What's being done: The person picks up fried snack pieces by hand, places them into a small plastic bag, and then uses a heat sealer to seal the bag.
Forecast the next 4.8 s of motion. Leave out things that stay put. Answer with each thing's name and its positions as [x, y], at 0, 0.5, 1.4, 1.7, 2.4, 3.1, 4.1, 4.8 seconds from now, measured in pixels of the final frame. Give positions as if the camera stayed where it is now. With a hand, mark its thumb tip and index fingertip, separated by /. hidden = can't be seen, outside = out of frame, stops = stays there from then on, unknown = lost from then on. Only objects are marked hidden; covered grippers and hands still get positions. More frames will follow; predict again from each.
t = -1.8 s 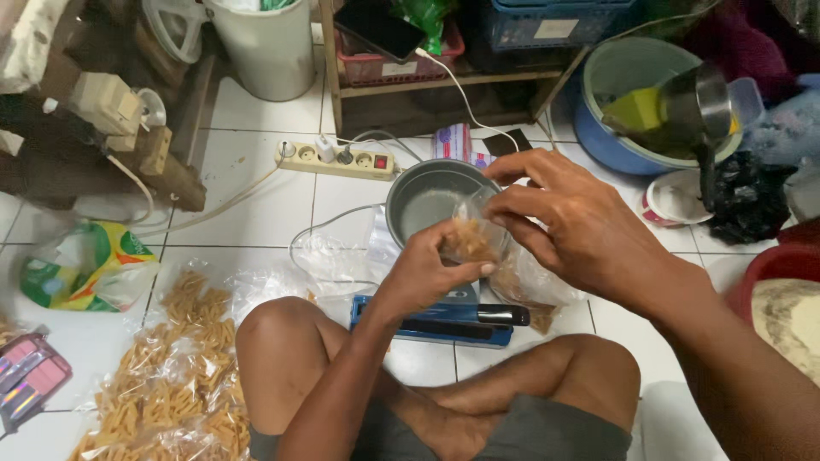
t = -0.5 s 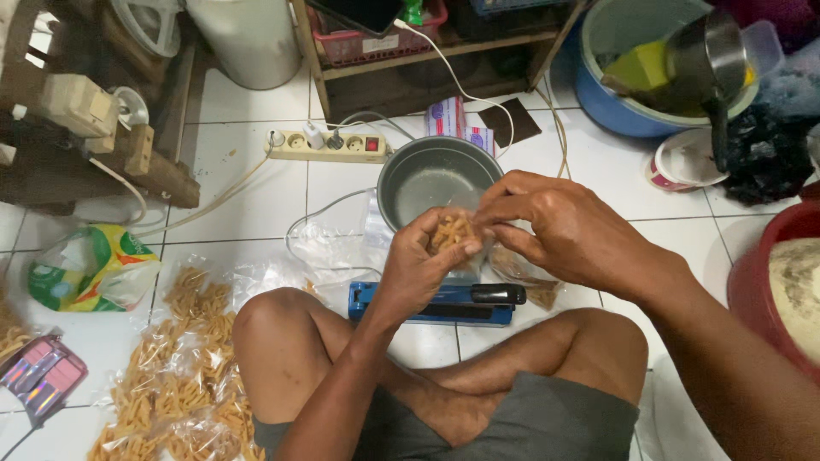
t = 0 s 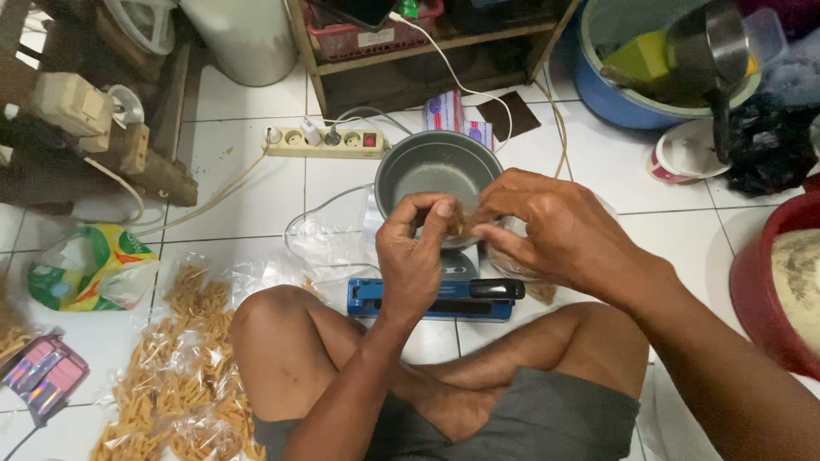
small clear bag filled with fried snacks: [459, 225] [458, 233] [461, 242] [461, 251] [465, 273] [448, 350] [437, 328] [438, 329]
left hand: [445, 204]/[452, 206] [433, 211]/[443, 209] [438, 219]/[451, 220] [437, 222]/[450, 223] [472, 260]/[469, 248] [456, 355]/[453, 353] [447, 320]/[444, 327] [450, 320]/[446, 327]
right hand: [480, 235]/[484, 219] [476, 220]/[477, 213] [477, 217]/[481, 223] [477, 216]/[476, 228] [461, 226]/[459, 235] [466, 253]/[466, 259] [458, 272]/[467, 282] [458, 277]/[466, 290]

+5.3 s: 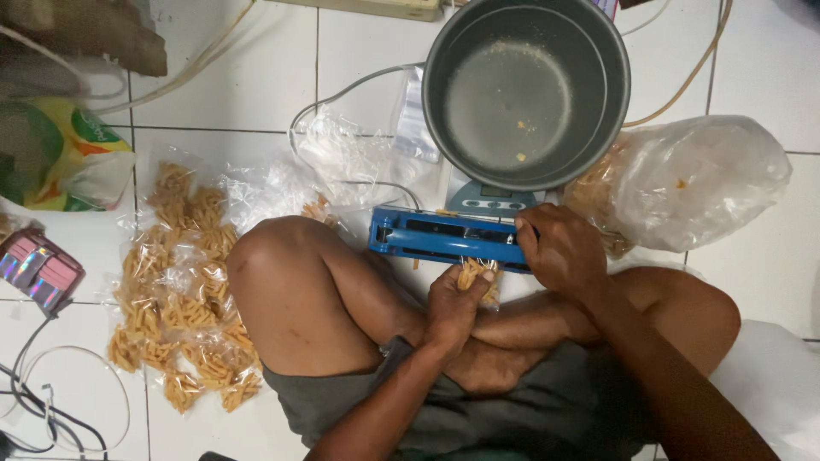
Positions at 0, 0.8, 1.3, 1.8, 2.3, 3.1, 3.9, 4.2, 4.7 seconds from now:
small clear bag filled with fried snacks: [478, 278] [491, 329] [499, 346] [152, 298] hidden hidden hidden hidden hidden
large clear plastic bag of snacks: [679, 183] [679, 183] [679, 183] [679, 183] [679, 183] [685, 176] [646, 201] [636, 203] [651, 210]
left hand: [494, 270]/[487, 275] [501, 339]/[498, 322] [479, 324]/[493, 329] [127, 296]/[141, 288] [157, 258]/[147, 238] [674, 152]/[707, 87] [672, 214]/[676, 149] [632, 203]/[646, 158] [640, 198]/[647, 162]
right hand: [519, 223]/[517, 219] [650, 262]/[634, 252] [519, 317]/[523, 318] [458, 253]/[454, 248] [507, 231]/[499, 220] [689, 229]/[696, 243] [576, 190]/[580, 198] [576, 201]/[582, 209] [605, 201]/[609, 214]

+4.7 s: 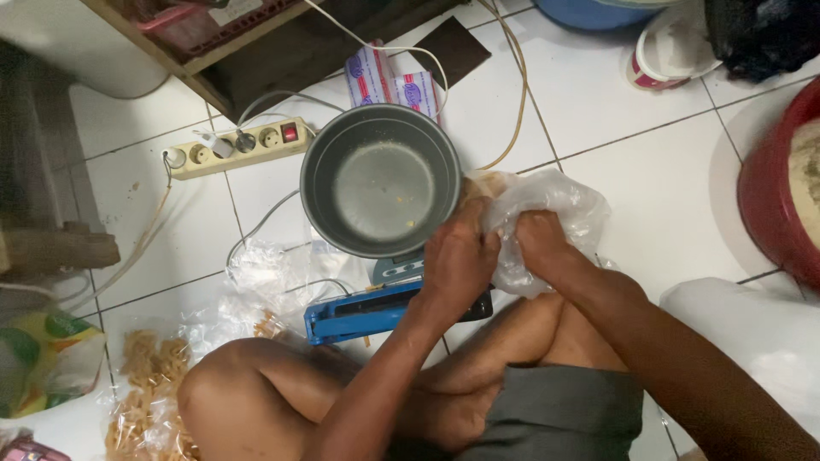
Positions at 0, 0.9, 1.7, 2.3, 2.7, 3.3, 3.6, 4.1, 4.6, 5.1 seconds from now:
large clear plastic bag of snacks: [545, 228] [547, 210] [547, 210] [539, 219] [552, 205] stops
small clear plastic bag: hidden hidden hidden hidden hidden hidden [292, 271] [268, 275] [205, 285] [260, 321]
handful of fried snack sticks: hidden [421, 187] [383, 208] stops
left hand: [496, 232]/[489, 202] [396, 237]/[398, 214] [301, 264]/[306, 248] [321, 261]/[323, 246] [332, 270]/[328, 252] [264, 260]/[265, 240] [286, 260]/[289, 242] [234, 268]/[250, 266] [144, 259]/[163, 242] [201, 304]/[201, 278]
right hand: [516, 232]/[524, 241] [415, 200]/[421, 204] [545, 194]/[557, 200] [534, 215]/[531, 225] [572, 207]/[572, 199] [402, 211]/[399, 205] [418, 227]/[409, 210] [419, 239]/[408, 222] [329, 249]/[320, 241] [291, 311]/[294, 309]

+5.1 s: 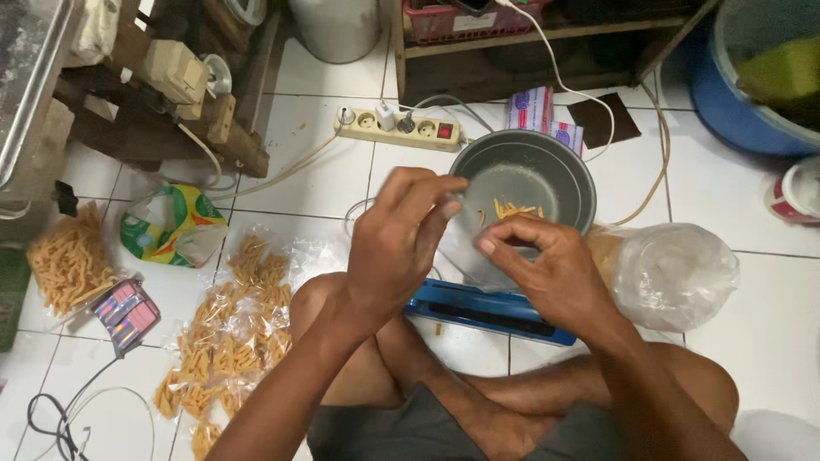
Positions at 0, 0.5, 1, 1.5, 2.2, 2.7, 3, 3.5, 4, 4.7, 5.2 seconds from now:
small clear plastic bag: [469, 237] [517, 249] [525, 268] [496, 251] [482, 217] [482, 216] [485, 209] [490, 206] stops
handful of fried snack sticks: [512, 211] [512, 211] [512, 211] [512, 211] [512, 211] [508, 218] [525, 211] [522, 186] [489, 214] [486, 210] [484, 206]
left hand: [455, 201]/[463, 182] [501, 257]/[503, 257] [512, 276]/[507, 284] [507, 266]/[494, 204] [481, 226]/[472, 207] [496, 221]/[474, 205] [497, 215]/[474, 200] [497, 214]/[480, 201] [497, 218]/[482, 202] [501, 215]/[485, 207] [509, 215]/[484, 195]
right hand: [481, 244]/[478, 245] [561, 261]/[575, 231] [545, 275]/[556, 262] [529, 264]/[509, 258] [504, 224]/[493, 194] [519, 225]/[519, 215] [523, 217]/[522, 213] [510, 205]/[505, 184] [518, 196]/[510, 174] [528, 182]/[526, 173] [506, 216]/[506, 206]

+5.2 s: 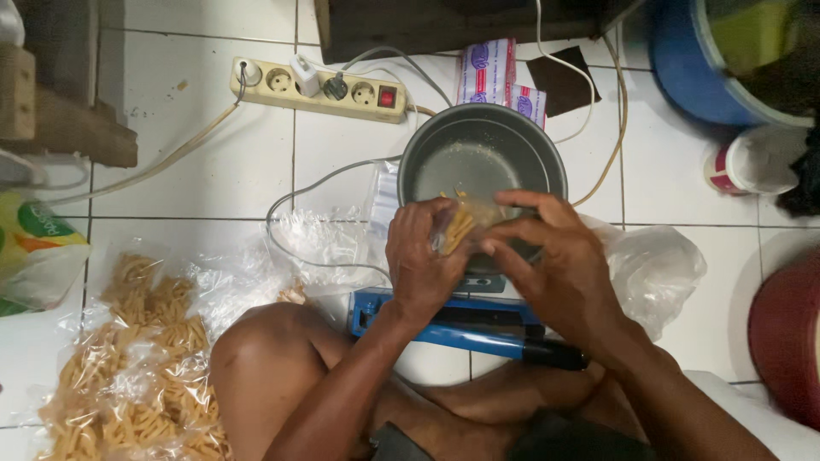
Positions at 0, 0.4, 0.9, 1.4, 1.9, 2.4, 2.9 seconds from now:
small clear plastic bag: [464, 227] [491, 189] [452, 207] [444, 210] [442, 211] [450, 211] [456, 215]
handful of fried snack sticks: [456, 230] [472, 207] [428, 211] [425, 215] [427, 215] [434, 222] [440, 226]
few fried snack sticks: hidden hidden [473, 234] [490, 219] [510, 202] [515, 195] [496, 184]
left hand: [482, 232]/[451, 206] [437, 210]/[458, 194] [408, 194]/[423, 188] [411, 198]/[419, 198] [413, 196]/[418, 198] [422, 201]/[428, 199] [424, 205]/[433, 204]
right hand: [487, 248]/[487, 234] [528, 207]/[523, 195] [503, 209]/[495, 189] [466, 219]/[475, 222] [508, 211]/[514, 199] [522, 178]/[517, 187] [512, 177]/[497, 189]

